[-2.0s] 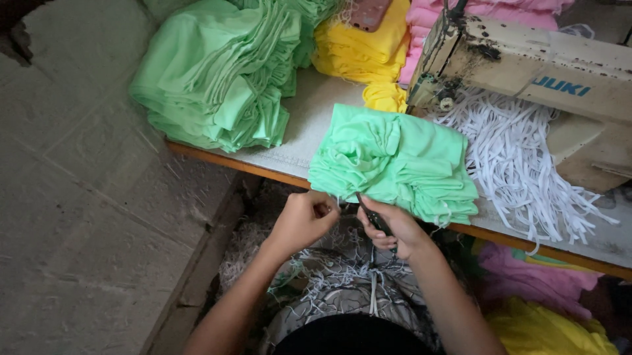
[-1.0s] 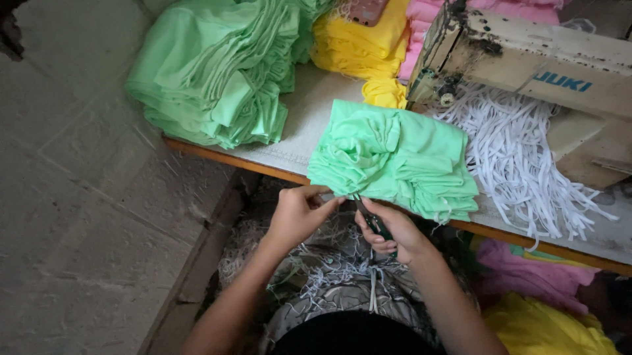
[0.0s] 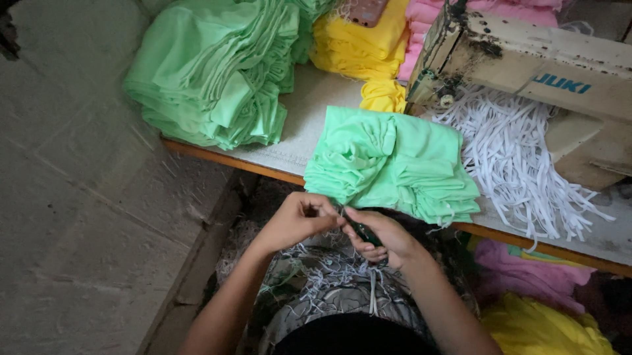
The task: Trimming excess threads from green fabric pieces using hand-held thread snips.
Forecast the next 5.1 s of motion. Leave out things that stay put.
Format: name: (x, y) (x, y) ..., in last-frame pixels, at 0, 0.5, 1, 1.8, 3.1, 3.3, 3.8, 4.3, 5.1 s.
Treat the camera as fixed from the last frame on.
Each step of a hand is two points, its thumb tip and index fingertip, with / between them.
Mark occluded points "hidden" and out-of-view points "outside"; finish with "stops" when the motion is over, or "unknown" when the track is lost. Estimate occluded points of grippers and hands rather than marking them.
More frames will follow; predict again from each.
black thread snips: (359, 229) (442, 253) (447, 242) (451, 240) (404, 226) (400, 219) (434, 238) (443, 234) (416, 230)
left hand: (339, 222)/(342, 220) (401, 208)/(402, 200) (410, 205)/(413, 208) (395, 209)/(392, 197) (378, 198)/(381, 196) (376, 199)/(379, 198) (381, 217)/(381, 215) (427, 209)/(423, 219) (397, 218)/(402, 219)
right hand: (348, 206)/(350, 234) (435, 229)/(425, 256) (440, 215)/(428, 241) (458, 207)/(433, 238) (399, 187)/(391, 237) (394, 187)/(384, 222) (436, 207)/(411, 223) (411, 230)/(415, 230) (415, 203)/(398, 226)

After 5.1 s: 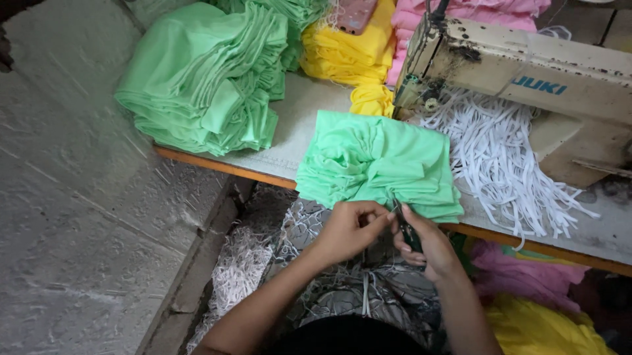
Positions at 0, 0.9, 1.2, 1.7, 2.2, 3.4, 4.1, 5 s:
black thread snips: (408, 231) (444, 213) (438, 196) (439, 215) (424, 206) (409, 232) (475, 214) (469, 210)
left hand: (388, 219)/(393, 221) (408, 185)/(413, 184) (404, 179)/(410, 177) (401, 173)/(407, 171) (398, 182)/(403, 180) (386, 215)/(386, 217) (408, 198)/(414, 161) (399, 191)/(404, 177)
right hand: (405, 204)/(390, 228) (414, 201)/(428, 187) (412, 184)/(415, 186) (408, 201)/(417, 193) (407, 198)/(410, 193) (407, 200)/(392, 229) (442, 199)/(454, 197) (441, 195)/(448, 193)

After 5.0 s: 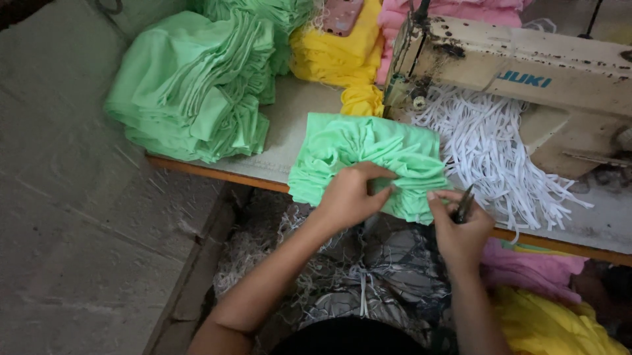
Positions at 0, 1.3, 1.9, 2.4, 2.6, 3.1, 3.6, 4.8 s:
black thread snips: (462, 207) (416, 238) (442, 235) (440, 242) (423, 243) (434, 237) (449, 222) (420, 262)
left hand: (390, 190)/(395, 176) (394, 217)/(395, 218) (408, 212)/(407, 205) (410, 207)/(412, 205) (401, 222)/(401, 225) (394, 238)/(397, 235) (406, 203)/(419, 192) (368, 261)/(361, 269)
right hand: (433, 193)/(440, 190) (415, 204)/(397, 234) (444, 202)/(421, 230) (437, 212)/(419, 238) (420, 212)/(405, 242) (430, 203)/(413, 233) (418, 212)/(425, 216) (407, 236)/(401, 263)

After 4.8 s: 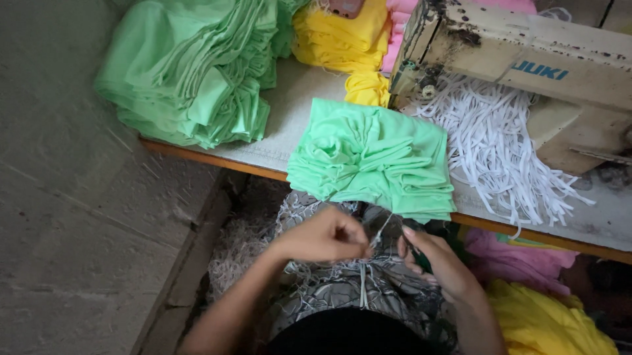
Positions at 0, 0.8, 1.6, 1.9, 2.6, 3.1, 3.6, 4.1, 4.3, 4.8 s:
black thread snips: (419, 254) (427, 240) (456, 177) (436, 193) (457, 194) (408, 228) (400, 247) (399, 248) (399, 247) (389, 230)
left hand: (367, 253)/(361, 262) (347, 264)/(350, 259) (370, 197)/(365, 181) (384, 205)/(380, 197) (394, 203)/(387, 196) (377, 195)/(372, 196) (389, 205)/(378, 198) (384, 198)/(373, 204) (364, 201)/(350, 207) (362, 211)/(365, 219)
right hand: (406, 229)/(399, 256) (422, 210)/(404, 229) (429, 173)/(430, 174) (420, 200)/(419, 184) (422, 194)/(434, 180) (391, 225)/(392, 240) (400, 222)/(383, 247) (397, 224)/(382, 249) (401, 221)/(382, 247) (385, 201)/(377, 231)

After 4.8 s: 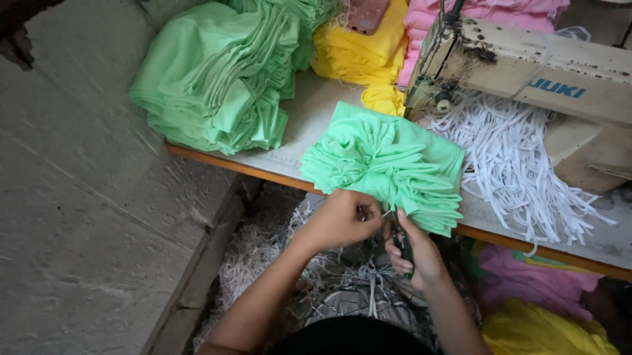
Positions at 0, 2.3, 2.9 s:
small stack of mint green fabric pieces: (385, 166) (385, 166) (397, 173)
left hand: (376, 220)/(378, 227) (342, 155)/(338, 167) (400, 143)/(404, 132)
right hand: (398, 211)/(389, 240) (569, 257)/(575, 260) (631, 310)/(627, 284)

